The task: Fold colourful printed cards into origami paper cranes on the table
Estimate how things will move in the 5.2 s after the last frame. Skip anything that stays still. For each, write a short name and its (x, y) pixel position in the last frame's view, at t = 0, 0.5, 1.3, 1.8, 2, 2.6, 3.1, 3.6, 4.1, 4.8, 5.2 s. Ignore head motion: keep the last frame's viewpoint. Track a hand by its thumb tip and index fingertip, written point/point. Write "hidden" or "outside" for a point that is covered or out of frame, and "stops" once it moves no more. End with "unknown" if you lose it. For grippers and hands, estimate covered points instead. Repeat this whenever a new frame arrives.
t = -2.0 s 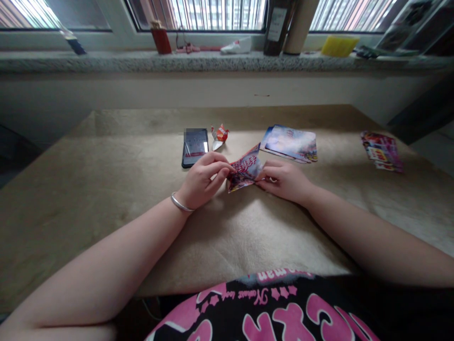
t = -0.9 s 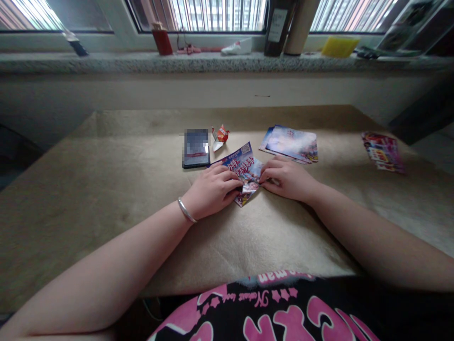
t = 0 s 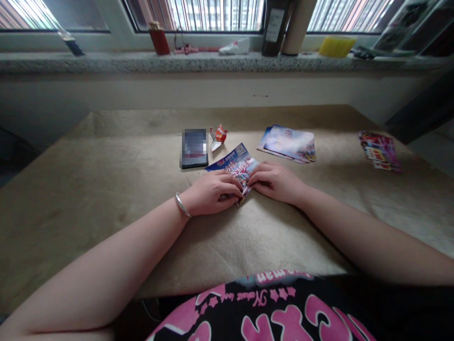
left hand: (239, 199)/(245, 201) (237, 198)/(242, 203) (240, 198)/(245, 193) (241, 199)/(247, 193) (241, 201)/(248, 192) (242, 199)/(248, 191) (243, 198)/(249, 189) (246, 206)/(250, 187) (240, 198)/(247, 180) (238, 196)/(243, 156) (242, 193)/(246, 157)
right hand: (253, 186)/(249, 188) (251, 189)/(249, 189) (254, 180)/(253, 182) (256, 174)/(255, 174) (257, 172)/(254, 172) (254, 173)/(254, 174) (256, 167)/(253, 166) (257, 163)/(257, 161) (257, 164)/(260, 156) (250, 174)/(256, 167) (249, 181)/(249, 176)

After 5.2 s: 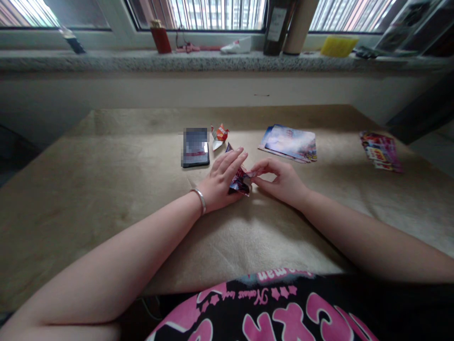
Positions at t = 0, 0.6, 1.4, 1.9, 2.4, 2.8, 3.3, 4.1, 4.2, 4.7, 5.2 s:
colourful printed paper square: (240, 178) (241, 169) (244, 174) (246, 176) (246, 172) (248, 174) (245, 166) (246, 157) (248, 157) (250, 157) (250, 161)
left hand: (244, 192)/(249, 156) (242, 193)/(245, 186) (240, 183)/(248, 159) (241, 178)/(243, 173) (241, 173)/(241, 174) (246, 178)/(247, 175) (243, 174)/(242, 173) (244, 174)/(240, 174) (244, 174)/(239, 174) (243, 175)/(239, 175) (243, 176)/(236, 178)
right hand: (252, 180)/(252, 175) (256, 166)/(262, 160) (254, 173)/(255, 165) (253, 178)/(252, 171) (251, 182)/(250, 172) (255, 174)/(256, 175) (258, 172)/(255, 172) (259, 173)/(253, 172) (259, 172)/(254, 172) (260, 172)/(258, 173) (260, 171)/(259, 166)

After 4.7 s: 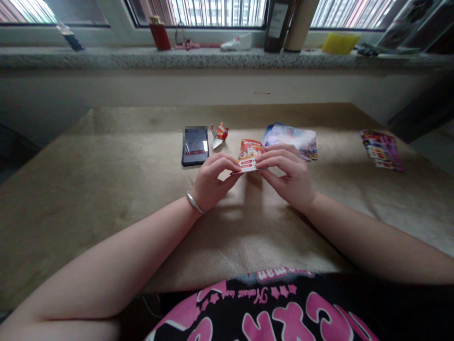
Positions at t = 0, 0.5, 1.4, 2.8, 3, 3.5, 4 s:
colourful printed paper square: (250, 155) (250, 160) (248, 162) (249, 164) (248, 167) (251, 162) (248, 166)
left hand: (243, 174)/(239, 173) (242, 174)/(236, 177) (244, 176)/(240, 178) (245, 179)/(241, 183) (245, 179)/(238, 182) (248, 183)/(244, 185) (245, 181)/(240, 184)
right hand: (260, 170)/(258, 172) (260, 170)/(259, 165) (258, 176)/(257, 178) (255, 177)/(255, 179) (254, 177)/(254, 180) (254, 179)/(252, 183) (259, 174)/(257, 175)

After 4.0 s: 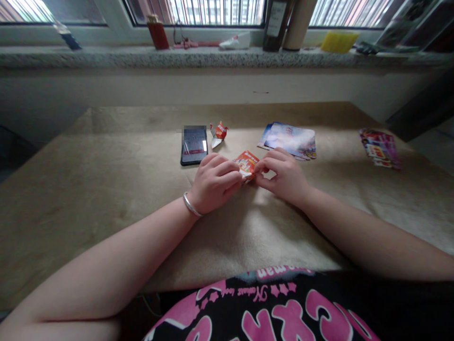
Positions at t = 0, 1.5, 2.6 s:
left hand: (244, 180)/(239, 183) (244, 178)/(238, 182) (232, 168)/(234, 167)

